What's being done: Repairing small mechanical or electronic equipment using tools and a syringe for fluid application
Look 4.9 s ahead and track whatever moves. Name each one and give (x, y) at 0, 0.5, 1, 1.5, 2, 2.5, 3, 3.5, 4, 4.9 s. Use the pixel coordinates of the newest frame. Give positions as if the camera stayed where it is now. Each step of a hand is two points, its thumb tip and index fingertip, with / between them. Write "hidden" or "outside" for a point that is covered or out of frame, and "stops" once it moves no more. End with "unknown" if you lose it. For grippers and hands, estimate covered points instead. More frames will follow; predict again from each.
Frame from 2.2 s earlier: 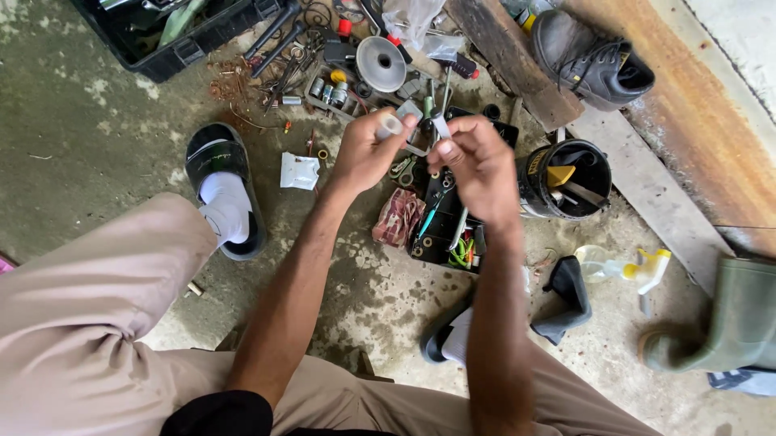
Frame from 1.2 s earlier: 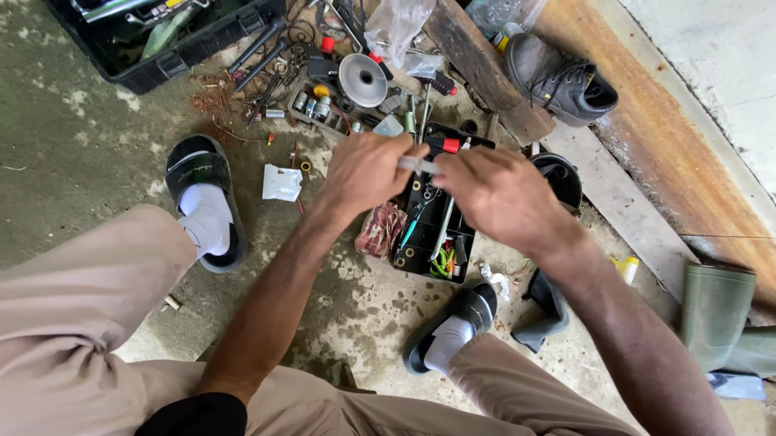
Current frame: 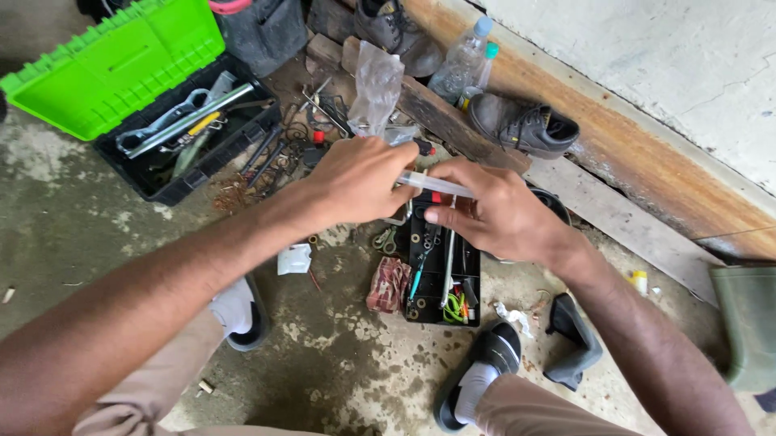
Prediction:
clear plastic syringe barrel: (410, 178) (380, 211) (373, 204) (389, 220) (390, 225) (376, 198) (348, 190) (360, 202) (370, 217) hidden
translucent syringe plunger: (449, 188) (407, 213) (420, 213) hidden hidden hidden (371, 208) (390, 217) (408, 232) hidden
left hand: (404, 186)/(406, 169) (385, 226)/(380, 217) (363, 149)/(409, 155) (383, 163)/(424, 167) (390, 165)/(440, 183) (383, 168)/(369, 207) (345, 160)/(328, 189) (349, 139)/(379, 172) (355, 157)/(397, 172) (376, 169)/(401, 188)
right hand: (428, 205)/(422, 178) (417, 166)/(375, 225) (434, 160)/(400, 215) (421, 180)/(415, 228) (425, 179)/(420, 231) (396, 189)/(384, 186) (388, 216)/(370, 199) (396, 217)/(372, 201) (410, 192)/(393, 225) (364, 210)/(392, 213)

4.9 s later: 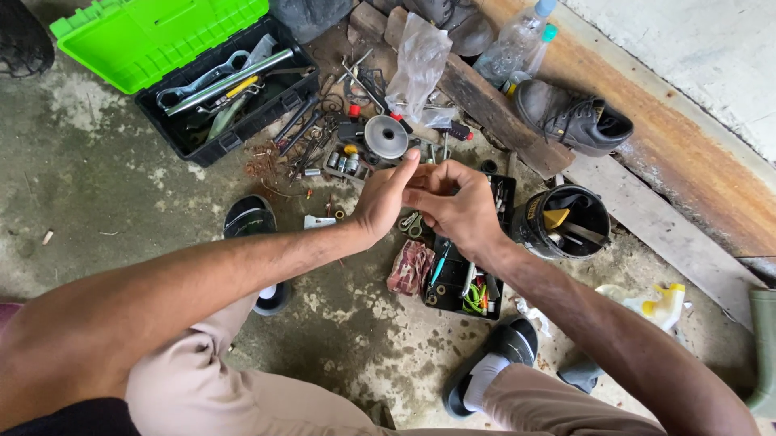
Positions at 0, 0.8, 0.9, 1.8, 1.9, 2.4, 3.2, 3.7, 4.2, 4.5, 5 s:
clear plastic syringe barrel: hidden (423, 177) (424, 177) (498, 208) (510, 218) (559, 243) (515, 132) (486, 141) (497, 142) (504, 142) (493, 157)
left hand: (423, 151)/(443, 174) (415, 110)/(425, 102) (426, 119)/(435, 111) (492, 212)/(489, 201) (499, 220)/(493, 212) (557, 240)/(537, 233) (520, 101)/(506, 110) (486, 90)/(474, 113) (494, 95)/(485, 123) (481, 91)/(488, 130) (469, 99)/(488, 147)
right hand: (404, 192)/(433, 198) (434, 156)/(460, 174) (435, 153)/(458, 173) (516, 209)/(509, 220) (528, 223)/(526, 234) (573, 257)/(572, 271) (539, 156)/(519, 149) (520, 195)/(515, 164) (510, 188)/(523, 171) (510, 185)/(523, 178) (507, 186)/(520, 184)

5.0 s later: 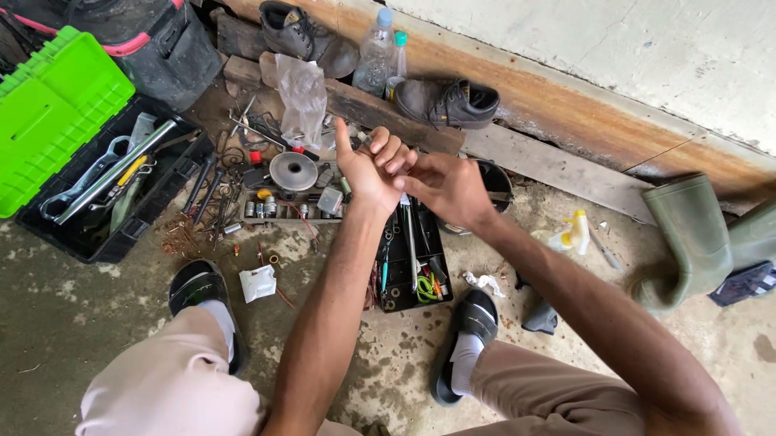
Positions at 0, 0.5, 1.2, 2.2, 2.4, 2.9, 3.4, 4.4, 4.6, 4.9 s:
clear plastic syringe barrel: (378, 157) (356, 151) (368, 160) (375, 165) (376, 161) (399, 170) (426, 176) (484, 198) (484, 194) hidden
translucent syringe plunger: (389, 172) (384, 175) (392, 194) (398, 194) hidden hidden hidden hidden hidden hidden
left hand: (337, 116)/(371, 151) (329, 118)/(340, 143) (356, 123)/(354, 149) (356, 123)/(361, 153) (347, 124)/(366, 159) (375, 144)/(395, 171) (411, 153)/(440, 181) (376, 188)/(386, 199) (370, 193)/(380, 203) (357, 202)/(368, 211)
right hand: (399, 179)/(410, 173) (400, 187)/(404, 204) (400, 205)/(393, 192) (402, 191)/(408, 190) (403, 182)/(410, 186) (409, 201)/(424, 168) (427, 202)/(428, 182) (491, 185)/(488, 185) (489, 184)/(484, 183) (457, 187)/(456, 185)

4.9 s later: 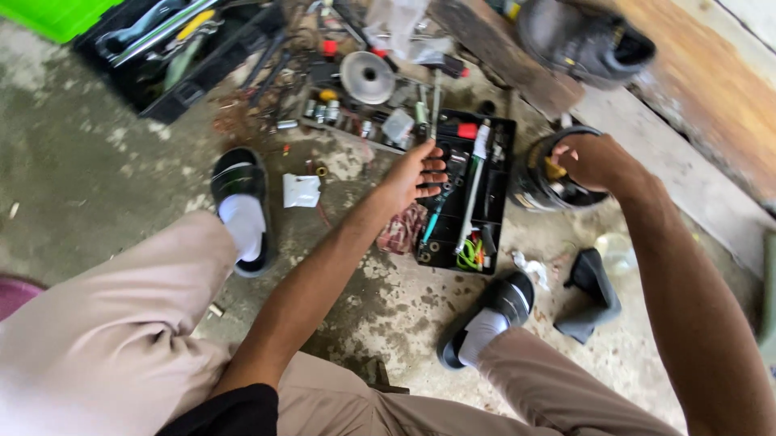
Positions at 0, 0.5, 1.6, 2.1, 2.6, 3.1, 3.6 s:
grey tray of sockets and parts: (364, 107) (364, 107) (364, 109) (363, 111) (361, 124) (359, 133) (359, 133)
left hand: (433, 139)/(440, 152) (381, 147)/(388, 158) (359, 129)/(348, 125) (368, 151)/(355, 138) (369, 162)/(357, 151) (374, 173)/(359, 162) (371, 177)/(358, 168)
right hand: (554, 157)/(551, 153) (496, 187)/(493, 180) (399, 112)/(401, 106) (393, 119)/(395, 116) (400, 124)/(401, 118) (381, 126)/(385, 126) (377, 141)/(385, 139)

